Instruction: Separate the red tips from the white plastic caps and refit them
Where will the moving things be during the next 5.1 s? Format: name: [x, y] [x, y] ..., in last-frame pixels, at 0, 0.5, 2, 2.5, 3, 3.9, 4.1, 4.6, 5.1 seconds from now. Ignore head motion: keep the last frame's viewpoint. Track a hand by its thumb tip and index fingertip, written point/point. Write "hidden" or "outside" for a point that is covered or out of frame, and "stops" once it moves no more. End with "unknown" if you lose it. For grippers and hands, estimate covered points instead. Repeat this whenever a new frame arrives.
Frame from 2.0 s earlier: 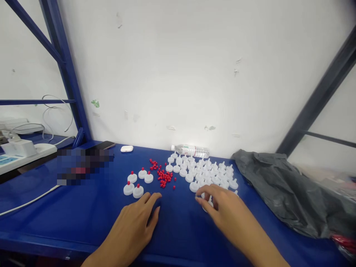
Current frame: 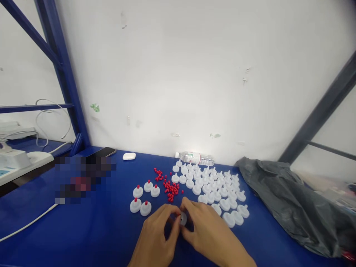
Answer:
white plastic cap: [183, 219] [185, 218] [167, 217] [156, 210] [153, 207] stops
white plastic cap: hidden hidden [203, 203] [194, 214] [192, 214] [191, 218] [192, 221] [186, 221] [185, 225]
small red tip: [180, 218] hidden [168, 210] [161, 205] [154, 201] stops
left hand: [178, 218]/[183, 219] [182, 222]/[182, 226] [165, 211]/[170, 214] [150, 206]/[156, 203] [168, 218]/[174, 202] [169, 215]/[174, 217] [168, 210]/[177, 207] [174, 212]/[177, 212] [183, 220]/[186, 223]
right hand: [187, 224]/[185, 222] [188, 222]/[181, 219] [203, 207]/[198, 194] [195, 218]/[190, 212] [192, 231]/[186, 212] [194, 223]/[184, 221] [193, 224]/[184, 224] [191, 228]/[185, 224] [190, 232]/[192, 227]

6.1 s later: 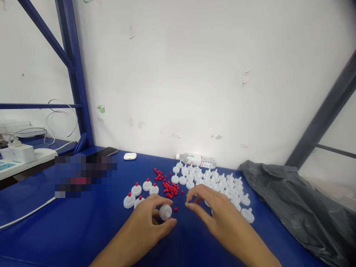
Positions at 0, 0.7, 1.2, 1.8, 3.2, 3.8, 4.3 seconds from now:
white plastic cap: [165, 212] hidden hidden hidden [130, 200] stops
white plastic cap: hidden hidden [197, 191] [193, 201] [180, 219] [177, 213] [176, 215]
white cap with red tip: [129, 201] [119, 198] stops
small red tip: [176, 209] [176, 209] [176, 209] [176, 209] [178, 211] [176, 214] [175, 218]
left hand: [179, 218]/[176, 205] [148, 195]/[152, 198] [139, 198]/[154, 193] [149, 201]/[157, 196] [174, 208]/[180, 210] [176, 212]/[180, 196] [184, 219]/[186, 204]
right hand: [191, 206]/[187, 206] [201, 196]/[195, 200] [205, 195]/[198, 189] [198, 201]/[188, 192] [178, 224]/[174, 215] [177, 221]/[168, 205] [178, 223]/[170, 212]

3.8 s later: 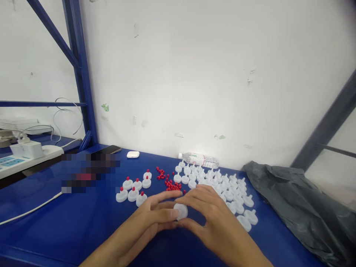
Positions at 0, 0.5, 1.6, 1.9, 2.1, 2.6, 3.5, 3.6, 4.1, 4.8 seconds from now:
white plastic cap: [180, 211] [179, 214] hidden hidden hidden hidden [143, 199] stops
white plastic cap: hidden hidden [205, 202] [201, 206] [201, 206] [198, 208] [185, 214] [183, 215] [184, 205] [184, 201]
left hand: [179, 210]/[183, 195] [187, 218]/[188, 203] [157, 201]/[165, 195] [163, 208]/[170, 191] [162, 208]/[173, 192] [161, 203]/[165, 207] [175, 209]/[179, 209] [177, 211]/[181, 210] [175, 203]/[177, 204] [175, 199]/[176, 203]
right hand: [179, 220]/[171, 204] [180, 221]/[173, 210] [200, 208]/[195, 197] [195, 210]/[187, 200] [196, 209]/[189, 200] [200, 211]/[189, 203] [186, 222]/[176, 198] [184, 223]/[175, 198] [184, 213]/[177, 195] [185, 209]/[177, 191]

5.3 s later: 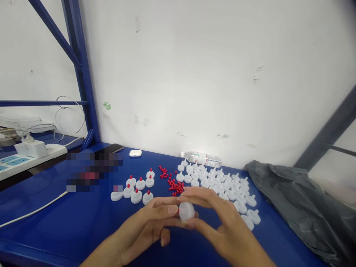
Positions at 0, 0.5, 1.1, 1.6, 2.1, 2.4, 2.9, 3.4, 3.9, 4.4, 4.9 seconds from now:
white plastic cap: [186, 212] [175, 218] [160, 202] [160, 201] [157, 195] stops
white plastic cap: hidden hidden hidden [212, 218] [202, 220] [202, 218] [199, 217] [194, 212] [194, 207] [190, 204] [162, 209]
small red tip: hidden hidden hidden hidden hidden [178, 204] [179, 205] [181, 206] [183, 207] [173, 204] [163, 201]
left hand: [179, 206]/[188, 201] [184, 213]/[192, 217] [168, 199]/[169, 203] [156, 194]/[163, 191] [169, 208]/[175, 191] [171, 207]/[174, 201] [173, 208]/[178, 209] [181, 211]/[190, 209] [178, 208]/[184, 216] [181, 203]/[183, 212] [160, 202]/[159, 209]
right hand: [186, 220]/[181, 196] [173, 225]/[166, 210] [205, 202]/[199, 193] [214, 211]/[203, 207] [200, 229]/[194, 212] [202, 225]/[198, 219] [200, 223]/[192, 212] [197, 220]/[188, 203] [194, 213]/[190, 203] [189, 213]/[187, 206] [234, 202]/[229, 197]

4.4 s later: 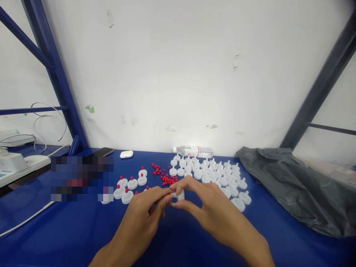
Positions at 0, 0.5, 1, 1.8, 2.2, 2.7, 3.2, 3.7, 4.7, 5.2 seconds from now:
white plastic cap: [179, 194] [154, 205] [146, 200] [146, 200] [146, 200] [146, 200] [146, 200] [146, 200] hidden hidden
white plastic cap: [238, 204] [238, 204] [229, 206] [204, 206] [193, 205] [190, 210] [187, 215] [184, 218] [183, 194] [181, 196]
small red tip: [164, 197] [155, 196] [146, 195] stops
small red tip: hidden hidden hidden [176, 192] [178, 197] [176, 205] hidden hidden [173, 196] [173, 197]
left hand: [170, 195]/[174, 204] [151, 198]/[152, 205] [169, 207]/[172, 190] [170, 207]/[176, 191] [170, 208]/[177, 192] [171, 208]/[174, 208] [176, 210]/[186, 209] [172, 210]/[190, 207] [171, 197]/[177, 188] [166, 201]/[178, 200]
right hand: [177, 203]/[175, 197] [224, 187]/[220, 184] [228, 198]/[222, 190] [203, 213]/[196, 198] [194, 209]/[184, 196] [189, 214]/[177, 205] [189, 218]/[182, 203] [186, 221]/[183, 211] [184, 199]/[176, 179] [183, 203]/[176, 183]

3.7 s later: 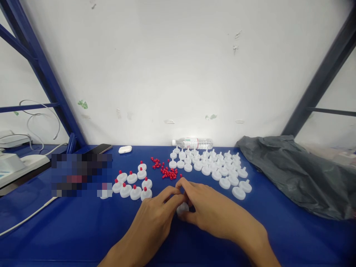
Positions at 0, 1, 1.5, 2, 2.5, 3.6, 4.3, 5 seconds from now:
white plastic cap: [182, 210] [178, 187] [165, 191] [164, 194] [169, 190] hidden hidden hidden
white plastic cap: [239, 193] [239, 193] hidden hidden hidden [226, 198] [209, 202] [207, 200]
small red tip: hidden hidden hidden hidden hidden hidden [166, 180] [166, 197]
left hand: [171, 203]/[189, 198] [169, 190]/[175, 180] [165, 194]/[177, 192] [168, 193]/[173, 205] [165, 188]/[171, 189] [156, 194]/[163, 176] [155, 194]/[162, 178] [162, 197]/[169, 194]
right hand: [186, 212]/[182, 203] [183, 192]/[174, 172] [181, 195]/[173, 176] [179, 198]/[171, 186] [190, 187]/[185, 178] [229, 202]/[224, 199] [214, 213]/[207, 198] [209, 208]/[209, 201]

